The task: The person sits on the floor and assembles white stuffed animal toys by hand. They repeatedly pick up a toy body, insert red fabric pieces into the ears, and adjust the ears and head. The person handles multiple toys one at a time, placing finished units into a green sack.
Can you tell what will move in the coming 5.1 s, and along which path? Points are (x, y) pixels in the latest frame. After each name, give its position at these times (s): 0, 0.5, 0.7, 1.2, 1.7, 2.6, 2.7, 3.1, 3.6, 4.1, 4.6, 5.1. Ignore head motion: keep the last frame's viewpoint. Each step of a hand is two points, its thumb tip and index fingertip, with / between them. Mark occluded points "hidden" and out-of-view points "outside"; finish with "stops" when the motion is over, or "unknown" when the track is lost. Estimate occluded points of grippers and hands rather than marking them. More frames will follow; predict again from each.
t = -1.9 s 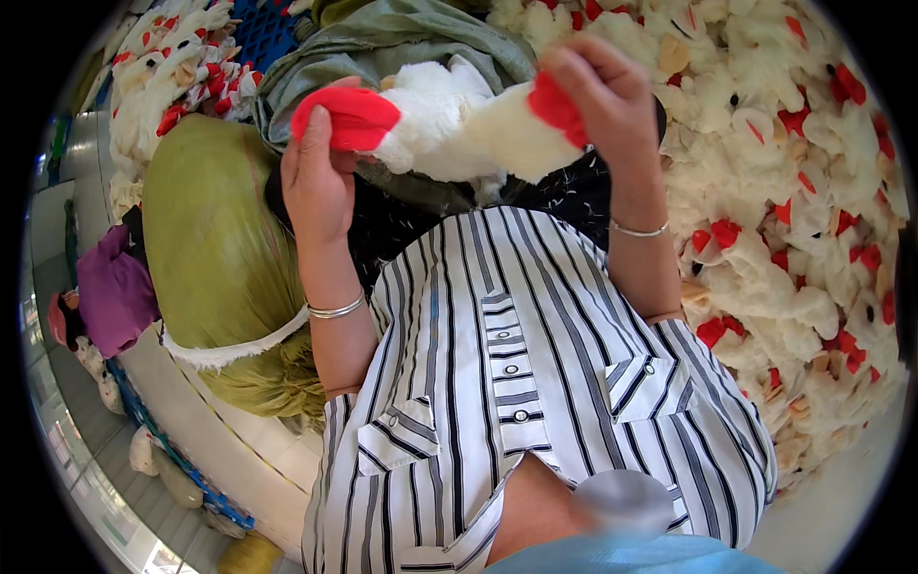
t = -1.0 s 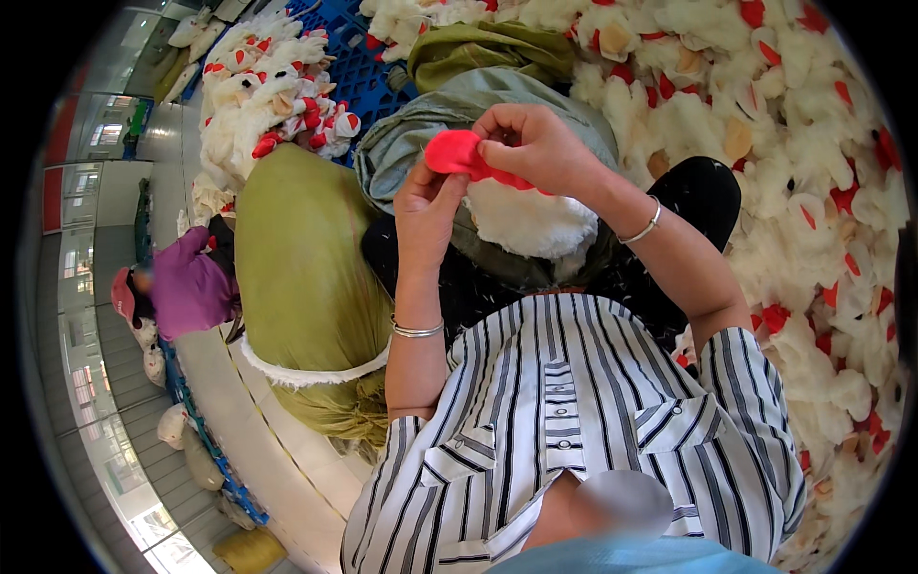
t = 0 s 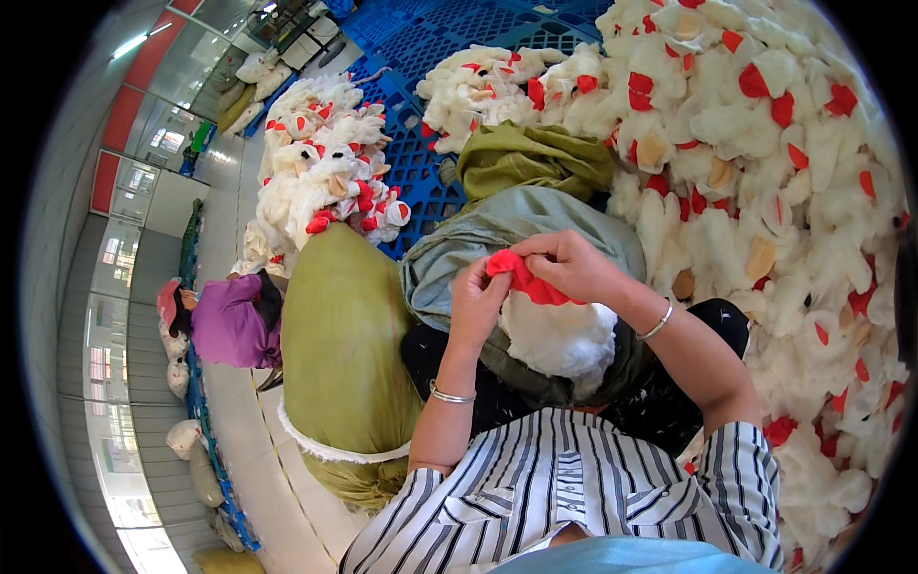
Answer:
white plush lamb skin with red feet: (555, 323) (552, 323) (537, 320) (460, 267) (782, 109) hidden hidden hidden hidden hidden hidden hidden
white plush lamb skin with red feet: hidden hidden hidden (513, 325) (513, 325) (483, 297) (480, 296) (408, 274) (493, 264) (526, 266) (552, 272) (528, 316)
gray-green woven sack: (516, 280) (516, 280) (516, 280) (516, 280) (516, 280) (531, 288) (530, 293) (584, 318) (540, 314) stops
left hand: (510, 270)/(514, 264) (499, 289)/(505, 290) (456, 282)/(466, 284) (387, 288)/(416, 265) (475, 271)/(483, 273) (442, 299)/(438, 270) (426, 301)/(421, 274) (353, 287)/(358, 265) (442, 248)/(441, 234) (479, 229)/(467, 206) (528, 244)/(515, 221) (411, 255)/(434, 227)
right hand: (529, 264)/(516, 269) (551, 264)/(557, 262) (548, 264)/(555, 260) (540, 268)/(544, 246) (700, 130)/(694, 124) (567, 296)/(567, 276) (587, 241)/(595, 212) (566, 232)/(566, 207) (552, 188)/(550, 179) (525, 214)/(519, 196) (519, 230)/(524, 239) (549, 241)/(523, 198)

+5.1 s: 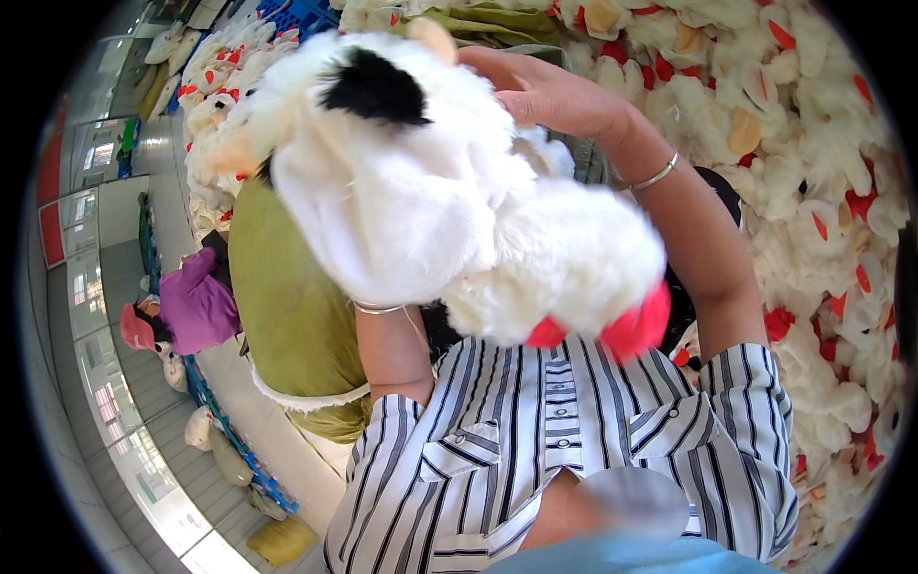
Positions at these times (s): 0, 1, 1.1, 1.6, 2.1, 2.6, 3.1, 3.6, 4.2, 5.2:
white plush lamb skin with red feet: (459, 208) (502, 155) (502, 155) (480, 184) (475, 186) (431, 146) (492, 128) (512, 151) (507, 178) (524, 158)
left hand: (317, 167)/(340, 126) (373, 149)/(358, 136) (411, 142)/(381, 115) (393, 119)/(416, 106) (390, 125)/(415, 115) (329, 74)/(358, 57) (451, 155)/(418, 125) (482, 144)/(470, 111) (458, 117)/(455, 108) (469, 99)/(464, 88)
right hand: (479, 104)/(442, 64) (480, 49)/(479, 49) (473, 70)/(467, 66) (455, 130)/(453, 119) (449, 147)/(458, 158) (473, 154)/(470, 134) (490, 75)/(507, 91) (489, 102)/(477, 110) (471, 122)/(464, 104) (506, 83)/(508, 77)

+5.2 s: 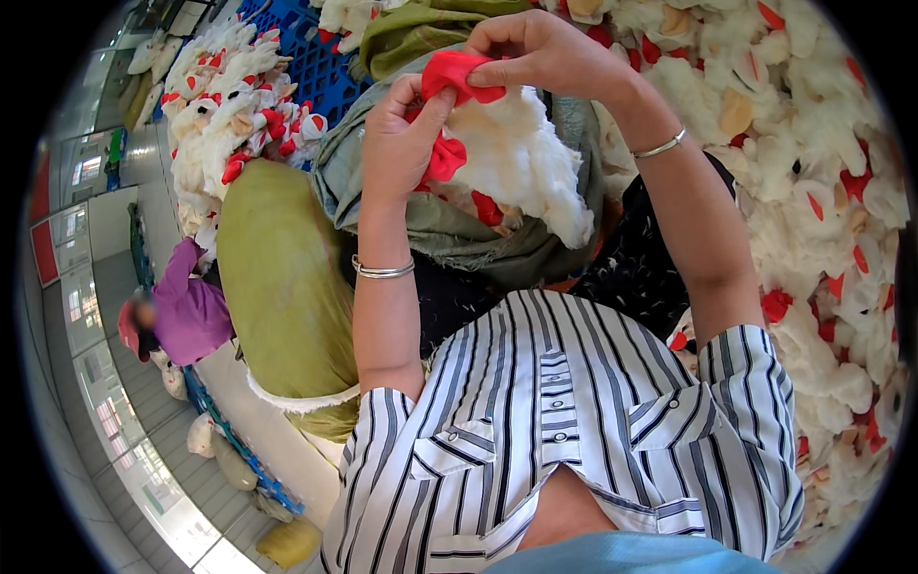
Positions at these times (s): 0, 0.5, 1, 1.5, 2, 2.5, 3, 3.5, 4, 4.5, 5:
white plush lamb skin with red feet: (502, 143) (479, 126) (508, 152) (518, 150) (484, 127) (423, 169) hidden hidden hidden hidden hidden
white plush lamb skin with red feet: hidden hidden hidden hidden hidden hidden (482, 155) (489, 159) (339, 144) (416, 143) (417, 115)
white plush lamb skin with red feet: hidden hidden hidden hidden hidden hidden hidden hidden (433, 168) (489, 242) (481, 244)
white plush lamb skin with red feet: hidden hidden hidden hidden hidden hidden hidden hidden hidden (555, 143) (594, 165)
gray-green woven sack: (459, 184) (459, 184) (459, 184) (459, 184) (459, 184) (459, 184) (459, 184) (465, 136) (479, 162) (479, 165) (461, 158)
left hand: (444, 87)/(440, 76) (314, 121)/(334, 121) (357, 104)/(361, 83) (378, 103)/(374, 99) (317, 139)/(322, 130) (248, 149)/(255, 134) (480, 171)/(464, 158) (478, 157)/(464, 138) (339, 163)/(320, 146) (366, 150)/(369, 135) (294, 121)/(303, 111)
right hand: (482, 68)/(484, 62) (551, 5)/(546, 9) (446, 120)/(446, 125) (441, 85)/(433, 88) (527, 8)/(514, 18) (484, 188)/(508, 167) unknown

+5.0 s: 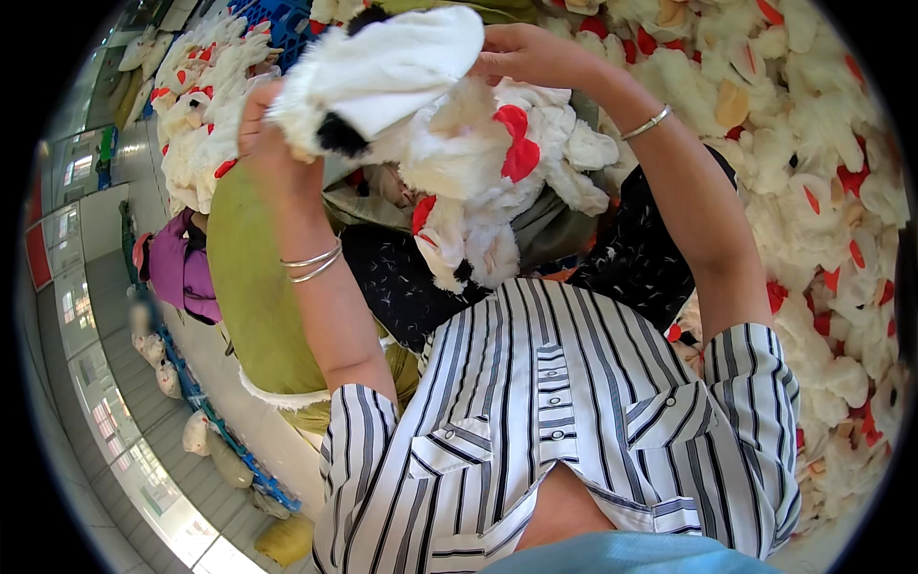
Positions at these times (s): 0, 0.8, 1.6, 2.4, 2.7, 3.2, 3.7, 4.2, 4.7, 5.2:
white plush lamb skin with red feet: (409, 100) (473, 129) (488, 106) (500, 119) (499, 138) (459, 130) (462, 134) (466, 134) (434, 114) (512, 88)
left hand: (282, 108)/(292, 98) (374, 92)/(384, 80) (303, 121)/(301, 111) (434, 78)/(443, 77) (424, 74)/(436, 78) (371, 77)/(398, 65) (367, 80)/(400, 64) (388, 85)/(406, 65) (268, 57)/(305, 26) (480, 96)/(446, 45)
right hand: (464, 66)/(477, 68) outside outside (487, 12)/(490, 13) (457, 74)/(461, 64) (457, 69)/(466, 67) (458, 99)/(455, 87) (462, 82)/(471, 112) (474, 102)/(460, 75) (487, 42)/(485, 54)

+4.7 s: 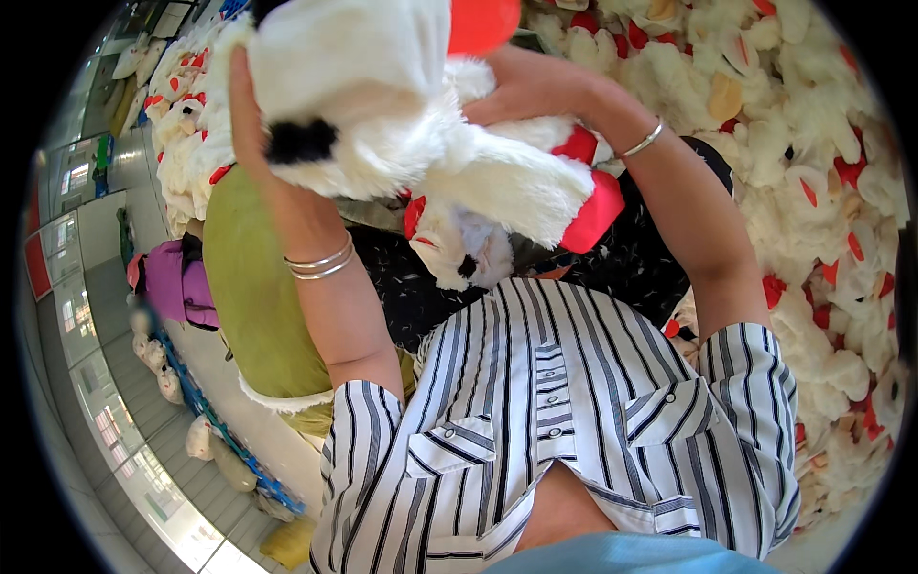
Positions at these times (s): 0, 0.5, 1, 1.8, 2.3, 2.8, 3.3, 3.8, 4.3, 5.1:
white plush lamb skin with red feet: (416, 122) (495, 90) (487, 91) (451, 109) (494, 113) (447, 87) (422, 112) (469, 99) (461, 120) (398, 162)
left hand: (248, 75)/(284, 41) (462, 101)/(426, 51) (439, 121)/(416, 89) (382, 59)/(393, 66) (457, 95)/(453, 98) (287, 103)/(295, 109) (277, 102)/(305, 90) (405, 102)/(383, 78) (419, 106)/(418, 96) (190, 180)/(208, 156)
right hand: (457, 107)/(442, 80) (468, 44)/(468, 57) (481, 31)/(460, 33) (437, 64)/(452, 55) (477, 8)/(476, 11) outside (433, 94)/(446, 88) (428, 85)/(432, 71) (419, 81)/(417, 87) (466, 236)/(510, 211)

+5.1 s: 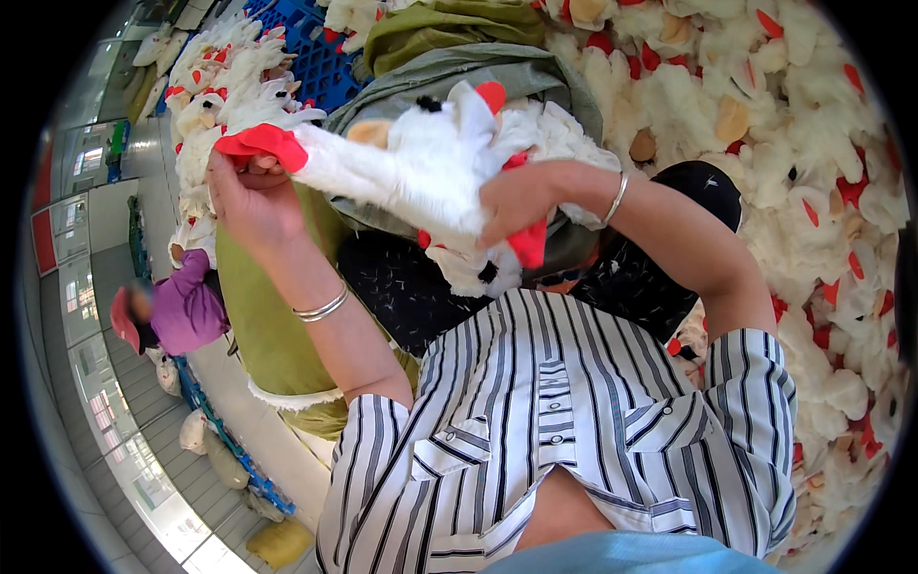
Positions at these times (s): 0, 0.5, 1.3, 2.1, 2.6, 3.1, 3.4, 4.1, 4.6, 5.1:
white plush lamb skin with red feet: (476, 258) (476, 258) (379, 160) (467, 159) (479, 123) (430, 146) (422, 190) (458, 201) (451, 179) (475, 178)
left hand: (220, 161)/(239, 141) (460, 218)/(441, 190) (351, 155)/(352, 133) (426, 147)/(440, 139) (453, 157)/(432, 137) (407, 142)/(387, 118) (313, 137)/(330, 99) (298, 125)/(319, 133) (329, 163)/(340, 182) (461, 165)/(457, 151)

